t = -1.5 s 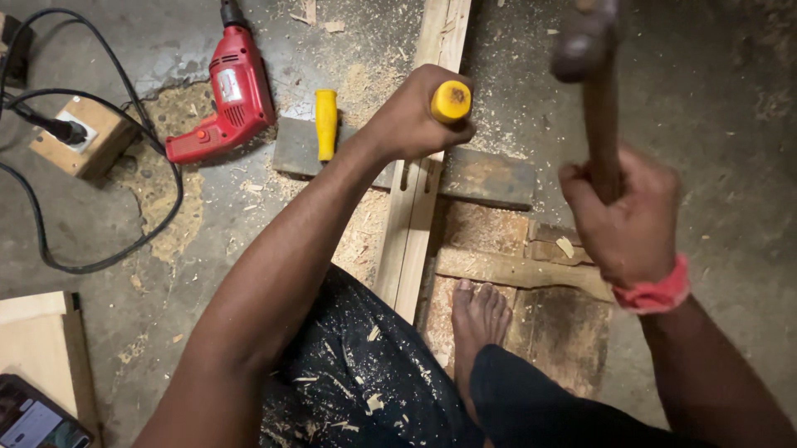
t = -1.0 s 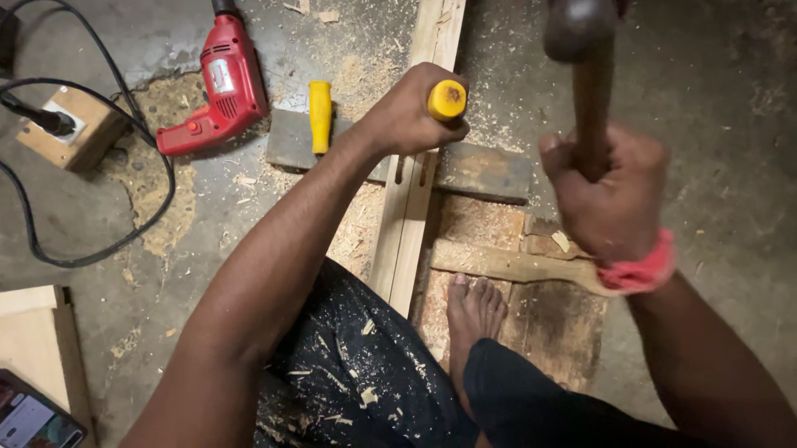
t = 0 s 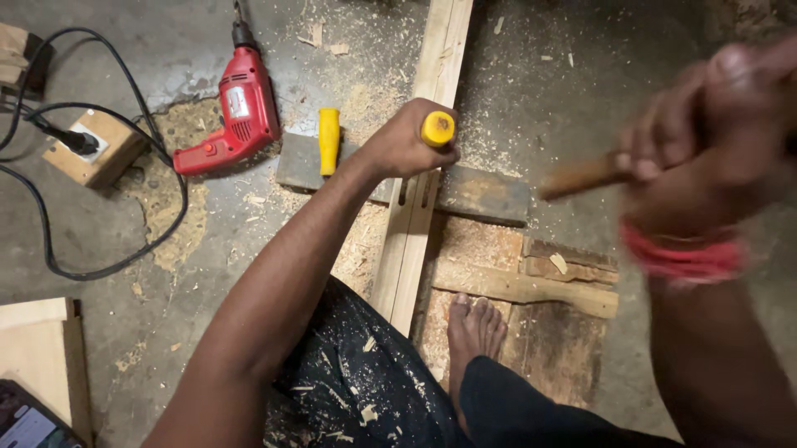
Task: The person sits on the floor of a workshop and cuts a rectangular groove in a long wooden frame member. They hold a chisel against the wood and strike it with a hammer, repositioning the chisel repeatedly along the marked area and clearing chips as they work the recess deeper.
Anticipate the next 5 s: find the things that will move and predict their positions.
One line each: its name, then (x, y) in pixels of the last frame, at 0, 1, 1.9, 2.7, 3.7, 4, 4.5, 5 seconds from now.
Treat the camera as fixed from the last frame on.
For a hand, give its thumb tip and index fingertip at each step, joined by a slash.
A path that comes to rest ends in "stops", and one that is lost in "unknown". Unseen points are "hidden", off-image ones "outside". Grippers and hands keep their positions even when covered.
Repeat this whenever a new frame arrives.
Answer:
ball-peen hammer with wooden handle: (673, 152) (504, 239) (497, 292) (495, 291) (492, 289) (497, 282) (564, 154) (521, 124)
chisel with worn orange-yellow handle: (436, 133) (408, 231) (401, 123) (403, 131) (421, 104) (431, 117) (435, 125) (430, 127)
left hand: (451, 155)/(442, 148) (417, 250)/(423, 232) (431, 129)/(427, 121) (428, 141)/(428, 135) (446, 122)/(445, 114) (452, 138)/(453, 127) (456, 149)/(457, 136) (452, 146)/(454, 135)
right hand: (595, 128)/(587, 150) (497, 271)/(510, 281) (492, 318)/(496, 324) (490, 317)/(493, 322) (488, 318)/(489, 321) (491, 310)/(492, 316) (535, 183)/(548, 188) (492, 153)/(498, 152)

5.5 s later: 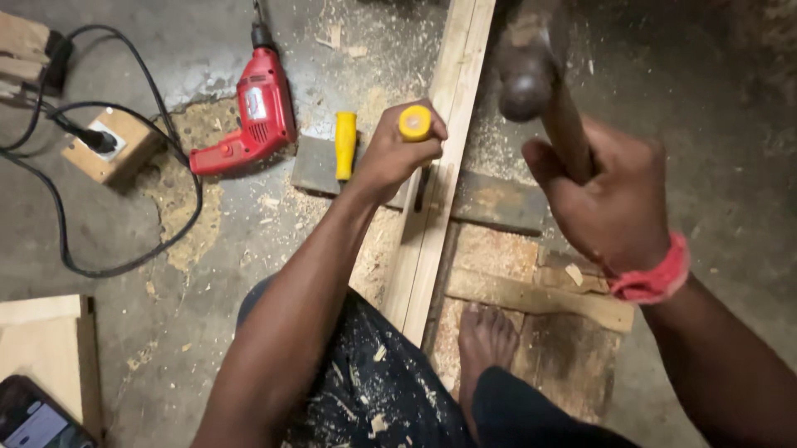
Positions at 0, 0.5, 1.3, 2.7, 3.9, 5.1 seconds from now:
ball-peen hammer with wooden handle: (564, 131) (542, 157) (491, 157) (506, 213) (580, 211) (523, 305)
chisel with worn orange-yellow handle: (416, 132) (423, 135) (430, 151) (432, 208) (443, 141) (290, 199)
left hand: (446, 152)/(446, 141) (459, 157)/(458, 148) (464, 166)/(468, 148) (448, 215)/(445, 202) (473, 156)/(460, 158) (290, 222)/(260, 195)
right hand: (530, 156)/(544, 171) (523, 180)/(540, 183) (498, 169)/(510, 173) (502, 226)/(515, 230) (550, 225)/(560, 246) (513, 314)/(524, 318)

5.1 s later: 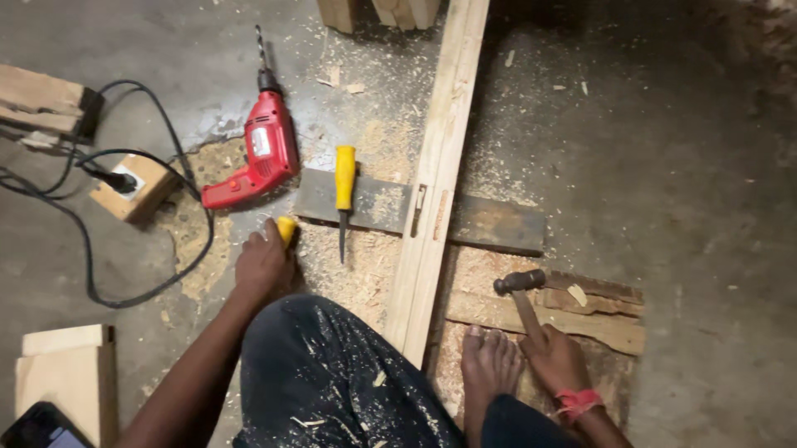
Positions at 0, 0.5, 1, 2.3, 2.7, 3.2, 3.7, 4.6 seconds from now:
ball-peen hammer with wooden handle: (533, 329) (533, 329) (552, 304) (562, 257) (562, 254) (486, 202) (485, 214) (509, 326)
chisel with worn orange-yellow handle: (284, 234) (282, 258) stops
narrow chisel with bright yellow handle: (345, 190) (348, 172) (413, 148) (416, 137) (418, 147) (432, 185) (444, 186) (451, 110)
left hand: (298, 251)/(270, 226) (362, 181)/(338, 160) (444, 161)/(437, 150) (442, 137)/(430, 103) (451, 159)/(451, 141) (454, 196)/(456, 181) (451, 200)/(454, 212) (472, 97)/(462, 116)
right hand: (523, 338)/(535, 342) (522, 339)/(536, 344) (536, 312)/(535, 306) (537, 275)/(544, 282) (538, 271)/(545, 279) (487, 207)/(508, 202) (487, 228)/(502, 216) (498, 334)/(499, 342)

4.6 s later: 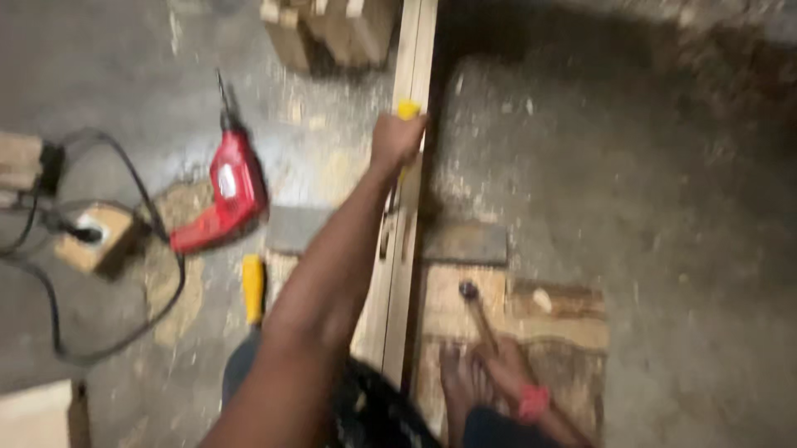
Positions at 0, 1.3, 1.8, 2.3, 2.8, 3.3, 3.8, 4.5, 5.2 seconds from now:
ball-peen hammer with wooden handle: (486, 336) (608, 215) (614, 234) (609, 235) (495, 212) (474, 210) (479, 274) (498, 354) (586, 189)
narrow chisel with bright yellow handle: (403, 139) (411, 188) (404, 184) (410, 180) (413, 190) (407, 199) (387, 188) (352, 171) (403, 151)
left hand: (426, 124)/(418, 142) (430, 202)/(422, 197) (424, 202)/(419, 195) (426, 196)/(417, 193) (426, 208)/(429, 201) (417, 216)/(419, 205) (413, 194)/(407, 191) (386, 156)/(373, 156) (424, 155)/(417, 152)
right hand: (475, 345)/(477, 353) (509, 226)/(509, 212) (614, 165)/(605, 197) (554, 234)/(564, 262) (491, 229)/(500, 227) (467, 228)/(477, 231) (471, 283)/(480, 278) (495, 368)/(501, 363) (561, 212)/(551, 222)

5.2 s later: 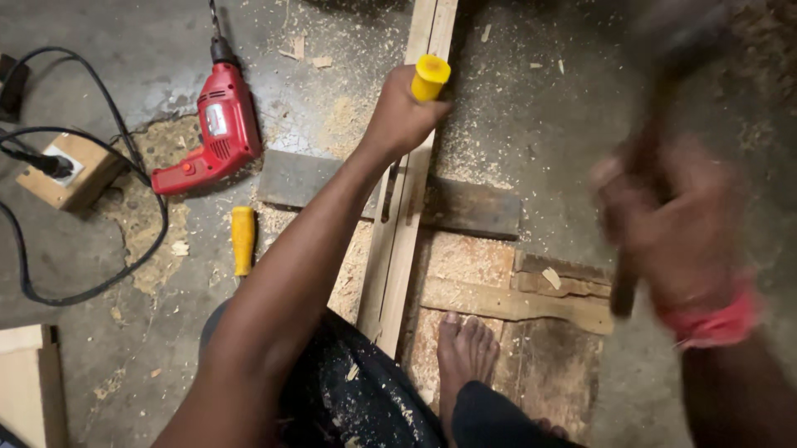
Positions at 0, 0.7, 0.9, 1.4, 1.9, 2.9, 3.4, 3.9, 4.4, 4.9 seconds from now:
ball-peen hammer with wooden handle: (648, 156) (487, 114) (625, 117) (516, 199) (559, 203) (523, 192) (532, 278) (504, 319) (449, 362) (473, 280)
narrow chisel with bright yellow handle: (421, 100) (413, 109) (411, 106) (412, 110) (407, 118) (415, 99) (385, 129) (384, 282) (386, 279) (390, 263)
left hand: (445, 106)/(437, 103) (437, 119)/(434, 114) (438, 112)/(426, 114) (435, 99)/(424, 106) (437, 116)/(426, 116) (445, 96)/(436, 105) (414, 134)/(406, 136) (381, 311)/(390, 284) (388, 297)/(399, 280) (392, 273)/(404, 269)
right hand: (612, 182)/(595, 193) (489, 138)/(509, 142) outside/(605, 9) (499, 213)/(517, 227) (535, 212)/(545, 226) (501, 202)/(515, 212) (514, 290)/(517, 293) (489, 334)/(502, 325) (439, 347)/(451, 339) (447, 316)/(457, 307)

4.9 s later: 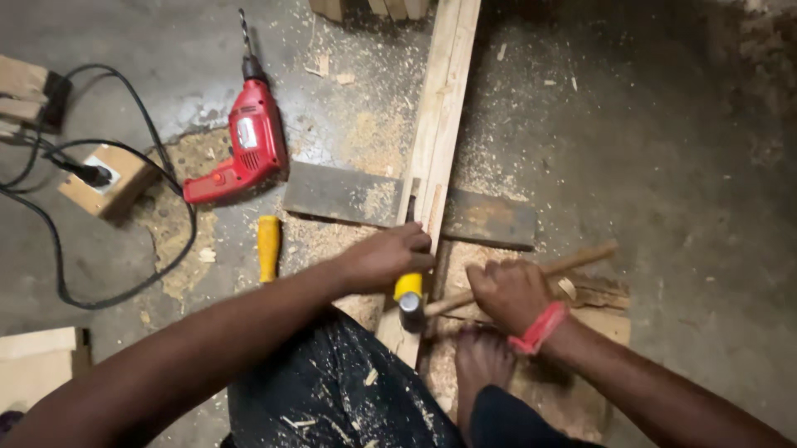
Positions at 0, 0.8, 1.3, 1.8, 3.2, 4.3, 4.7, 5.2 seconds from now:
ball-peen hammer with wooden handle: (492, 289) (478, 298) (458, 353) (487, 291) (502, 203) (540, 163) (548, 241) (531, 329)
narrow chisel with bright yellow handle: (410, 271) (403, 276) (402, 273) (410, 262) (432, 207) (435, 162) (434, 123) (415, 81)
left hand: (412, 281)/(424, 278) (410, 306)/(412, 291) (419, 293)/(405, 276) (415, 281)/(418, 270) (442, 206)/(448, 193) (454, 176)/(450, 162) (460, 130)/(454, 125) (429, 96)/(424, 57)
right hand: (466, 324)/(476, 315) (460, 316)/(468, 312) (451, 328)/(456, 323) (474, 295)/(481, 292) (498, 218)/(507, 214) (521, 173)/(544, 181) (522, 251)/(537, 260) (519, 338)/(529, 329)

